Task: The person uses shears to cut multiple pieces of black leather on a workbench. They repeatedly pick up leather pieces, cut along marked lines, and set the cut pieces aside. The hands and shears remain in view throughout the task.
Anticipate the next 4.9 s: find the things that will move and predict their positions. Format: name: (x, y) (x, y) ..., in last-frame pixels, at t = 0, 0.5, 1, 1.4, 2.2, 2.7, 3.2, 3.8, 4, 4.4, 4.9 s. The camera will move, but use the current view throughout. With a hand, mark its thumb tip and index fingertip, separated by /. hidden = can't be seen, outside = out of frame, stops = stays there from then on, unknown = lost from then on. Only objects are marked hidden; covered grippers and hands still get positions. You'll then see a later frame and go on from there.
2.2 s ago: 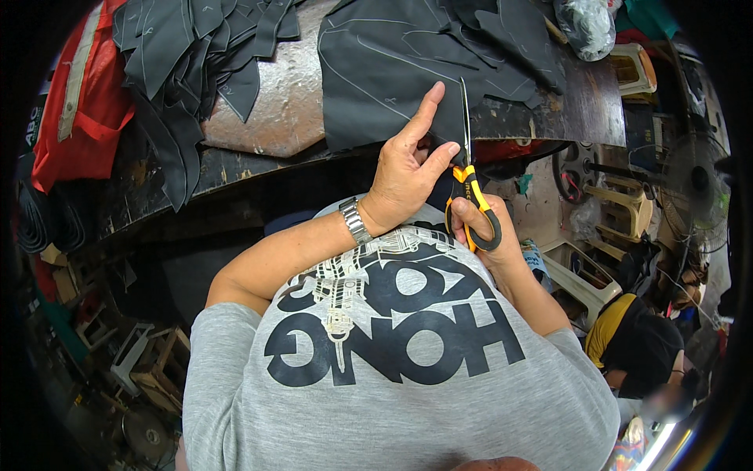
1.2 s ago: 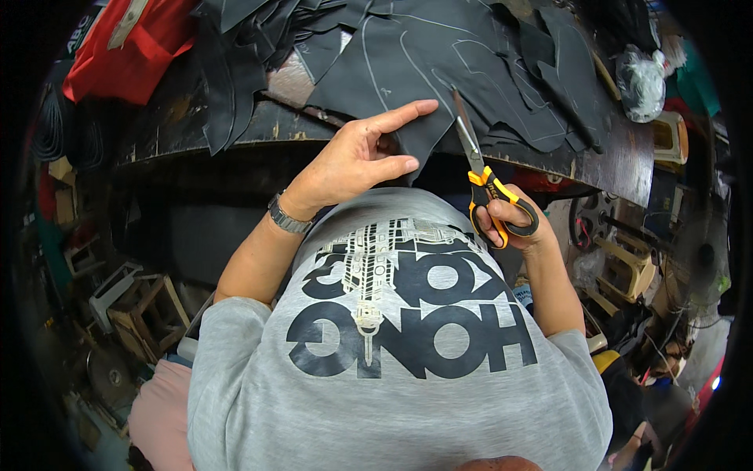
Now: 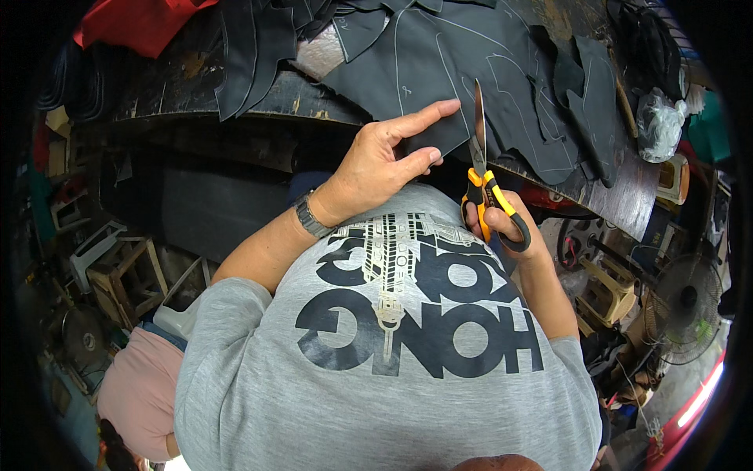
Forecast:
yellow and black shears: (481, 172) (482, 180) (473, 158) (471, 166) (498, 181) (485, 164) (481, 176) (479, 165) (479, 157) (485, 166) (498, 190)
large marked black leather sheet: (459, 82) (461, 81) (457, 78) (454, 85) (492, 96) (479, 104) (478, 109) (481, 107) (485, 106) (487, 107) (514, 117)
left hand: (437, 157)/(452, 107) (434, 157)/(446, 94) (435, 165)/(445, 104) (435, 166)/(444, 103) (456, 88)/(460, 5) (438, 114)/(454, 27) (436, 117)/(452, 29) (439, 114)/(455, 42) (441, 97)/(464, 42) (444, 101)/(463, 37) (478, 119)/(479, 46)
right hand: (484, 214)/(471, 217) (468, 221)/(474, 227) (474, 194)/(467, 208) (458, 205)/(471, 217) (491, 224)/(494, 227) (481, 205)/(481, 210) (461, 208)/(471, 217) (464, 195)/(461, 205) (466, 187)/(461, 197) (480, 187)/(460, 193) (499, 194)/(466, 205)

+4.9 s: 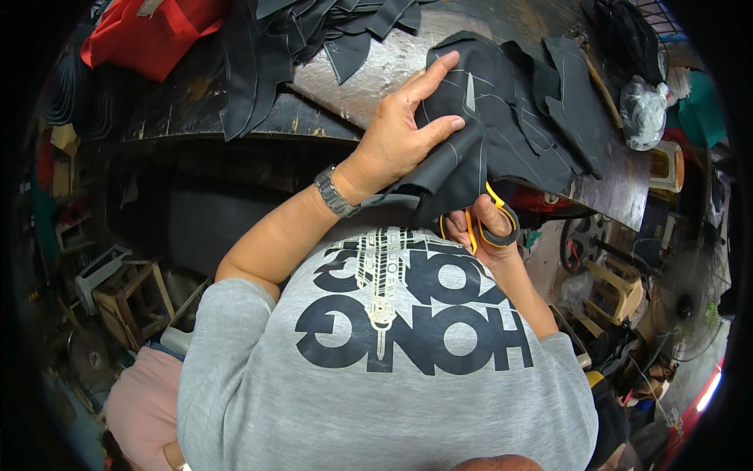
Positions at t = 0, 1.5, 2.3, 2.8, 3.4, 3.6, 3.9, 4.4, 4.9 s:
yellow and black shears: (487, 191) (476, 183) (470, 146) (465, 138) (469, 138) (470, 138) (473, 139) (459, 132) (455, 132)
large marked black leather sheet: (494, 120) (498, 113) (473, 112) (462, 95) stops
left hand: (461, 125)/(456, 57) (450, 139)/(461, 108) (406, 123)/(423, 92) (395, 129)/(414, 89) (387, 131)/(397, 78) (386, 133)/(396, 80) (384, 131)/(394, 79) (386, 145)/(399, 94) (386, 149)/(398, 99)
right hand: (488, 195)/(458, 209) (475, 172)/(424, 178) (473, 178)/(457, 197) (483, 172)/(483, 188) (491, 176)/(492, 188) (488, 176)/(494, 187) (485, 180)/(496, 186) (474, 172)/(485, 179) (461, 171)/(479, 179)

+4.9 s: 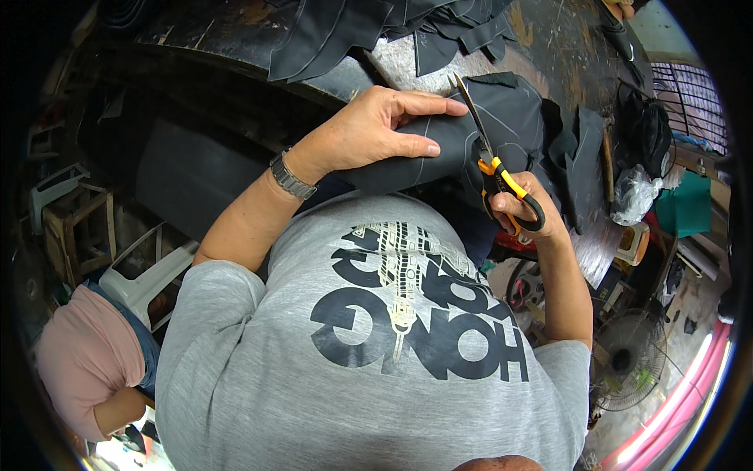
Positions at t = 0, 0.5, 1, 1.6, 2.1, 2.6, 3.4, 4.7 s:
yellow and black shears: (489, 161) (561, 168) (505, 180) (499, 188) (489, 170) stops
large marked black leather sheet: (508, 134) (536, 174) stops
curved black leather pattern piece: hidden (489, 123) (459, 51) (524, 71) (501, 58) (501, 61) (504, 76) (496, 82)
left hand: (437, 155)/(461, 114) (518, 97)/(533, 31) (422, 74)/(429, 43) (533, 117)/(552, 65) (512, 114)/(518, 37) (515, 114)/(512, 34) (511, 129)/(526, 53) (504, 130)/(524, 53)
right hand: (487, 199)/(493, 209) (544, 204)/(523, 200) (492, 205)/(474, 213) (480, 225)/(462, 217) (458, 201)/(454, 195) (458, 192)/(457, 198) (477, 201)/(460, 199) (471, 202)/(462, 207)

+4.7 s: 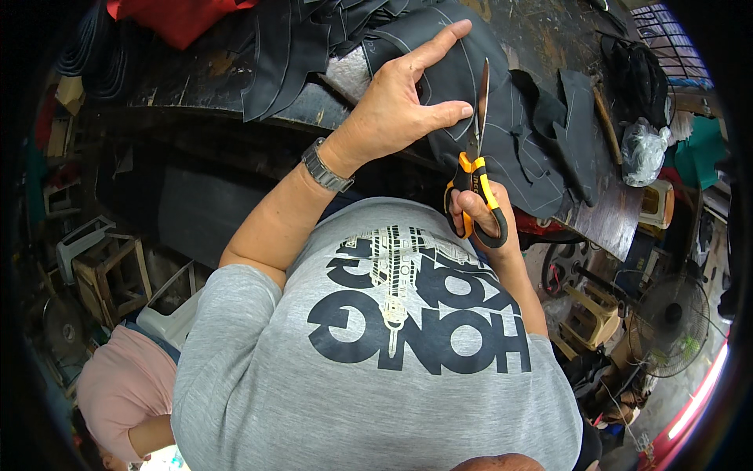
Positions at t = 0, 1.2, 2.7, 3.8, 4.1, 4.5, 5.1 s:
yellow and black shears: (473, 160) (473, 163) (475, 153) (476, 160) (489, 140) (487, 151) (493, 148)
curved black leather pattern piece: (447, 68) (447, 81) (445, 87) (450, 111) (456, 126) (454, 127) (455, 141)
left hand: (470, 113)/(467, 30) (462, 105)/(465, 37) (462, 108)/(459, 35) (462, 135)/(471, 66) (462, 146)/(478, 81) (460, 149)/(476, 81) (455, 166)/(479, 97)
right hand: (456, 194)/(454, 200) (444, 195)/(454, 207) (449, 184)/(456, 196) (453, 191)/(456, 204) (478, 165)/(468, 182) (465, 182)/(466, 194) (485, 181)/(468, 189)

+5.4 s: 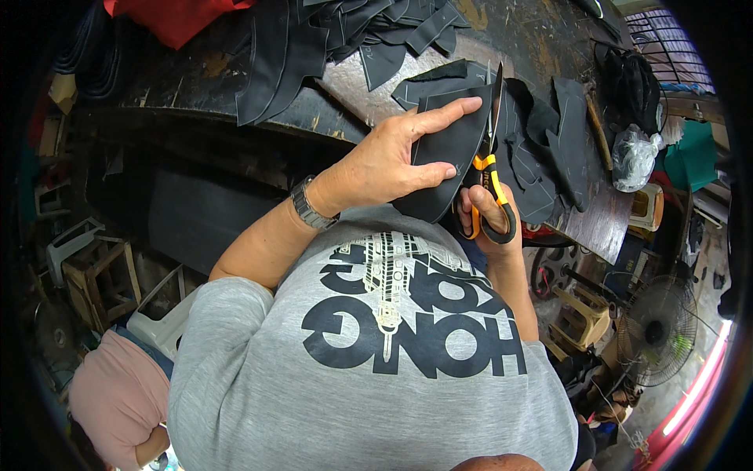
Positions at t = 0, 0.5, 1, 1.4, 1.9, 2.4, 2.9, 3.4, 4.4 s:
yellow and black shears: (485, 159) (513, 156) (577, 159) (587, 163) (595, 164) (602, 176) (593, 169) (584, 166) (515, 228)
large marked black leather sheet: (518, 153) (518, 153) (518, 153) (518, 153) (518, 152) (518, 122) (505, 98) (502, 100) (493, 113)
curved black leather pattern piece: (447, 147) (432, 131) outside outside stops
left hand: (447, 172)/(476, 103) (440, 156)/(457, 90) outside (463, 126)/(491, 75) (482, 110)/(499, 66) (543, 47)/(570, 38) (504, 199)/(534, 167) (508, 212)/(514, 154) (502, 179)/(518, 148)
right hand: (470, 189)/(465, 201) (491, 188)/(482, 208) (550, 156)/(546, 161) (560, 160)/(553, 164) (574, 164)/(562, 168) (586, 175)/(570, 177) (567, 168)/(558, 165) (566, 176)/(550, 181) (517, 261)/(491, 259)

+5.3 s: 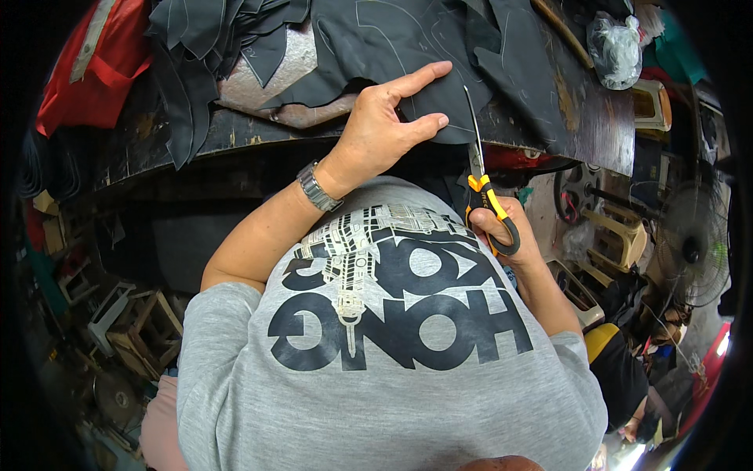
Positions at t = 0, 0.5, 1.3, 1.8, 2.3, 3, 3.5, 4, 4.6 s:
yellow and black shears: (479, 177) (480, 180) (483, 184) (482, 189) (479, 181) (470, 176) (454, 138) (448, 133) (437, 112)
large marked black leather sheet: (406, 49) (406, 52) (415, 57) (413, 56) (406, 59) (400, 70) (387, 74) (380, 71) (370, 71)
left hand: (444, 122)/(447, 70) (439, 125)/(444, 69) (441, 133)/(445, 72) (440, 134)/(443, 72) (434, 142)/(433, 70) (419, 156)/(414, 78) (411, 169)/(409, 91) (396, 135)/(386, 77) (389, 132)/(357, 60)
right hand: (469, 212)/(470, 223) (492, 222)/(464, 223) (494, 229)/(463, 225) (475, 227)/(466, 230) (477, 215)/(470, 228) (461, 210)/(471, 226) (450, 163)/(449, 188) (454, 162)/(459, 187) (435, 139)/(449, 166)

